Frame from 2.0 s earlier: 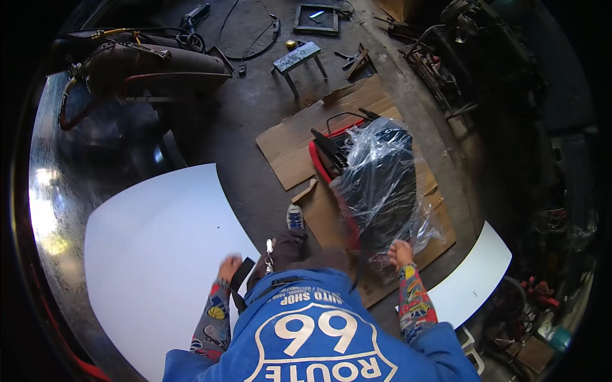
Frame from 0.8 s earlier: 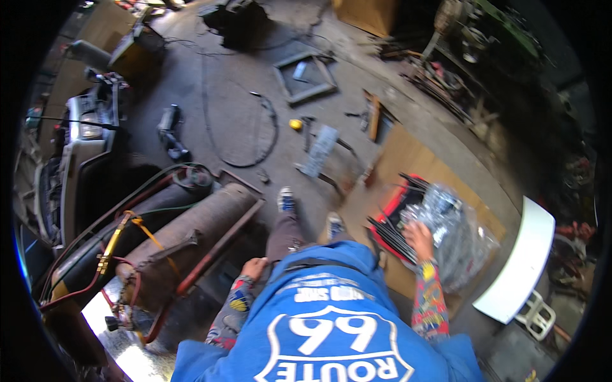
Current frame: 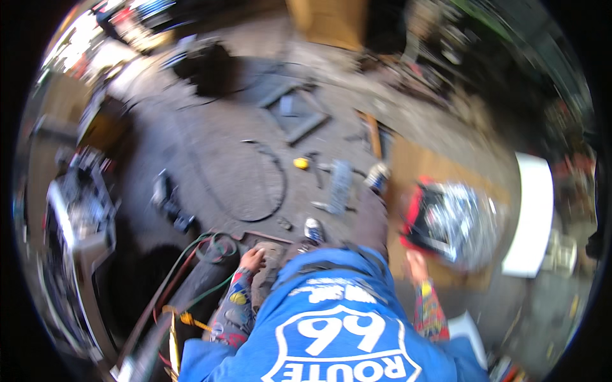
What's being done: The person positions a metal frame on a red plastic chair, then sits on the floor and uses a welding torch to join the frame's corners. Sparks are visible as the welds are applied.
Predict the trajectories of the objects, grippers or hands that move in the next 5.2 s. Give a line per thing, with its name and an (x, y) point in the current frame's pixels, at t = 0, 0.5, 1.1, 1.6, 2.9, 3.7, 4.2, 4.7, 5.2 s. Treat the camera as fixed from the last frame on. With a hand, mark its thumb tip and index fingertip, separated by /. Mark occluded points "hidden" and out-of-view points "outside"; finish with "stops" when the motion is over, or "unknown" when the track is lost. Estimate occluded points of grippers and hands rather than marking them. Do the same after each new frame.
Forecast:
red and black car seat in plastic wrap: (451, 224) (451, 224) (451, 224) (451, 224) (434, 232) (440, 228) stops
hammer: (317, 169) (317, 169) (317, 169) (317, 169) (317, 169) (317, 169) (317, 169) (334, 151) (353, 131)
left hand: (263, 250)/(264, 255) (268, 211)/(264, 219) (371, 134)/(362, 134) (427, 174)/(428, 169) (402, 199)/(400, 197) (373, 141)/(368, 142) (318, 125)/(313, 129) (289, 144)/(286, 147) (292, 137)/(289, 139)
right hand: (408, 256)/(406, 256) (401, 276)/(398, 279) (425, 255)/(423, 260) (447, 245)/(458, 244) (401, 203)/(415, 204) (403, 209)/(418, 209) (406, 211)/(419, 212) (399, 214)/(414, 217) (403, 206)/(418, 209)

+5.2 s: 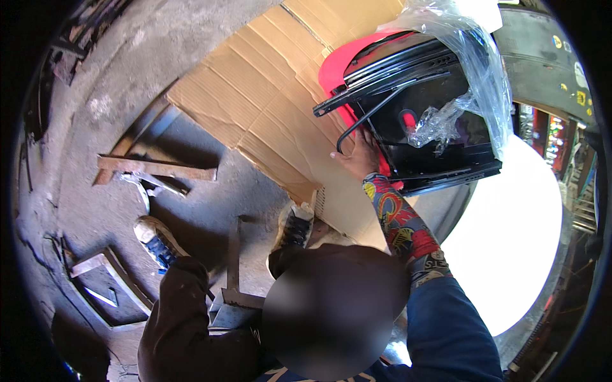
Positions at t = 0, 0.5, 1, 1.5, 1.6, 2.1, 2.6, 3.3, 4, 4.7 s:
hammer: (215, 288) (83, 251) (264, 172) (273, 154) (274, 154) (280, 141) (283, 139) (281, 138) (284, 140) (287, 142)
left hand: (150, 311)/(153, 312) (72, 289)/(71, 283) (297, 167)/(294, 163) (309, 155)/(306, 149) (312, 152)/(309, 146) (320, 141)/(318, 132) (330, 137)/(326, 130) (333, 133)/(329, 128) (332, 139)/(329, 133) (341, 135)/(338, 131)
right hand: (336, 153)/(361, 124) (328, 133)/(348, 113) (325, 135)/(344, 114) (323, 138)/(342, 116) (322, 140)/(340, 117) (321, 138)/(341, 115) (320, 140)/(338, 118) (321, 139)/(341, 116) (327, 137)/(346, 115) (329, 137)/(347, 115)

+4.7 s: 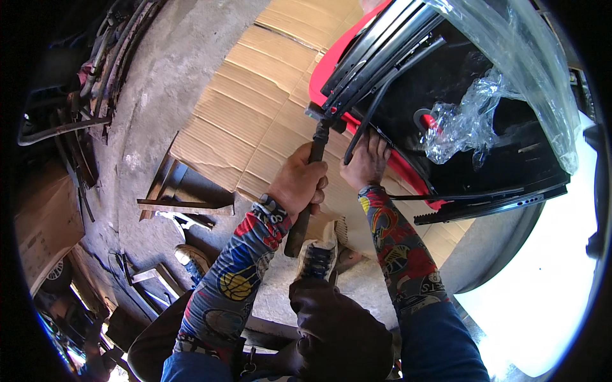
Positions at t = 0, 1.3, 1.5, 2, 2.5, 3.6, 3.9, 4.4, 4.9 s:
red and black car seat in plastic wrap: (457, 100) (457, 100) (457, 100) (457, 100) (457, 100) (457, 100) (440, 108) (436, 106) (431, 106)
hammer: (315, 162) (267, 245) (275, 248) (331, 260) (384, 235) (405, 230) stops
left hand: (327, 167)/(327, 160) (273, 255)/(269, 260) (277, 256)/(273, 261) (337, 265)/(342, 257) (364, 257)/(364, 257) (394, 241)/(393, 243) (401, 241)/(400, 244) (399, 247)/(398, 249) (398, 252)/(397, 254)
right hand: (349, 155)/(365, 126) (335, 190)/(355, 164) (344, 225)/(358, 206) (373, 218)/(389, 195) (358, 171)/(375, 138) (345, 179)/(362, 158) (342, 180)/(357, 166) (345, 176)/(361, 168) (344, 177)/(356, 170)

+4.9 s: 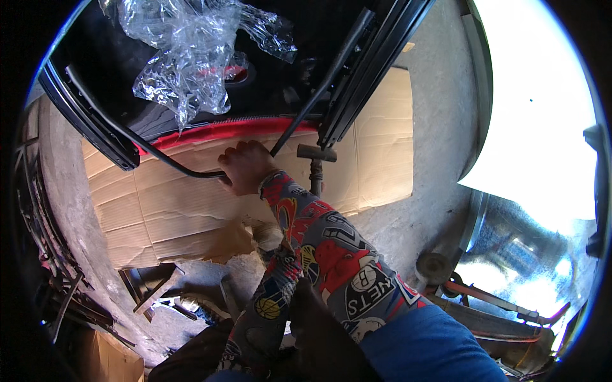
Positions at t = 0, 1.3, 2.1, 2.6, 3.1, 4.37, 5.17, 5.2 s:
red and black car seat in plastic wrap: (215, 53) (223, 64) (228, 64) (231, 61) (228, 14) outside (225, 21) (223, 26)
hammer: (317, 176) (327, 175) (329, 174) (328, 173) (251, 244) (204, 245) stops
left hand: (327, 209)/(332, 209) (312, 252)/(317, 251) (313, 242)/(318, 241) (321, 219)/(327, 218) (262, 249)/(258, 227) unknown
right hand: (223, 180)/(229, 164) (228, 180)/(238, 169) (228, 179)/(239, 167) (229, 179)/(238, 168) (216, 197)/(220, 177) outside outside outside

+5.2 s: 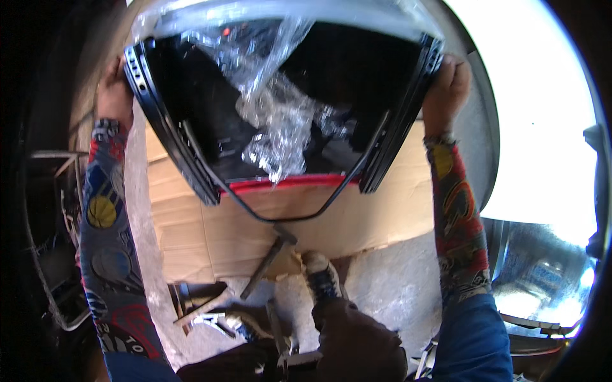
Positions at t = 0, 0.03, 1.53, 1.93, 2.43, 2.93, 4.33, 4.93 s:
hammer: (266, 263) (266, 263) (267, 261) (253, 277) (263, 270) stops
square angle-iron metal frame: hidden hidden (236, 374) (236, 374) (236, 374) (236, 374) outside (84, 344)
left hand: (128, 67)/(131, 54) (128, 67)/(131, 53) (254, 290)/(252, 288) (231, 309)/(231, 305) outside (260, 358)/(254, 365) outside unknown
right hand: (448, 57)/(435, 59) (445, 59)/(433, 60) (277, 208)/(284, 201) (296, 212)/(301, 207) (310, 188)/(316, 178) (199, 143)/(215, 121) outside/(184, 374) outside/(461, 47)

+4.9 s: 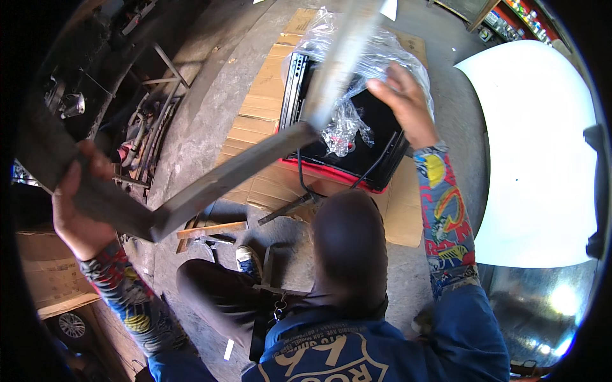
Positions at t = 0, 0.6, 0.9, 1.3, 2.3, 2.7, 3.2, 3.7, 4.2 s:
square angle-iron metal frame: (191, 105) (328, 108) (336, 125) (343, 125) (331, 109) (328, 104) (334, 107) (340, 103) (344, 106)
left hand: (68, 168)/(85, 147) (239, 106)/(248, 105) (261, 103)/(265, 113) (278, 105)/(269, 111) (298, 96)/(289, 102) (299, 97)/(291, 102) (298, 97)/(285, 102) (295, 99)/(282, 105) (293, 101)/(278, 108)
right hand: (370, 85)/(387, 69) (403, 145)/(405, 138) (398, 153)/(400, 154) (398, 154)/(405, 158) (416, 151)/(419, 151) (415, 152)/(420, 154) (414, 154)/(418, 153) (409, 152)/(413, 151) (408, 156)/(413, 153)

